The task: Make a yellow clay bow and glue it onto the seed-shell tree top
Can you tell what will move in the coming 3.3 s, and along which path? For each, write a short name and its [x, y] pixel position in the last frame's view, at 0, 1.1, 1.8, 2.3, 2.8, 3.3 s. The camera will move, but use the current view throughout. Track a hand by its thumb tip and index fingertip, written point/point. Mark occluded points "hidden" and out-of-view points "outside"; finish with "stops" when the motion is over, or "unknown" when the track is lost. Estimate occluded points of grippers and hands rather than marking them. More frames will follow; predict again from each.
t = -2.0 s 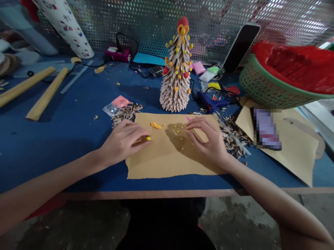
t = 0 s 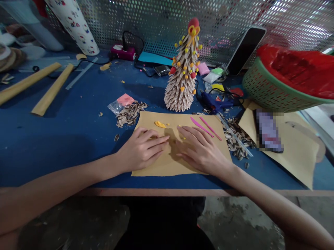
left hand: [164, 149]/[170, 144] [165, 151]/[171, 146] [170, 145]/[174, 143] stops

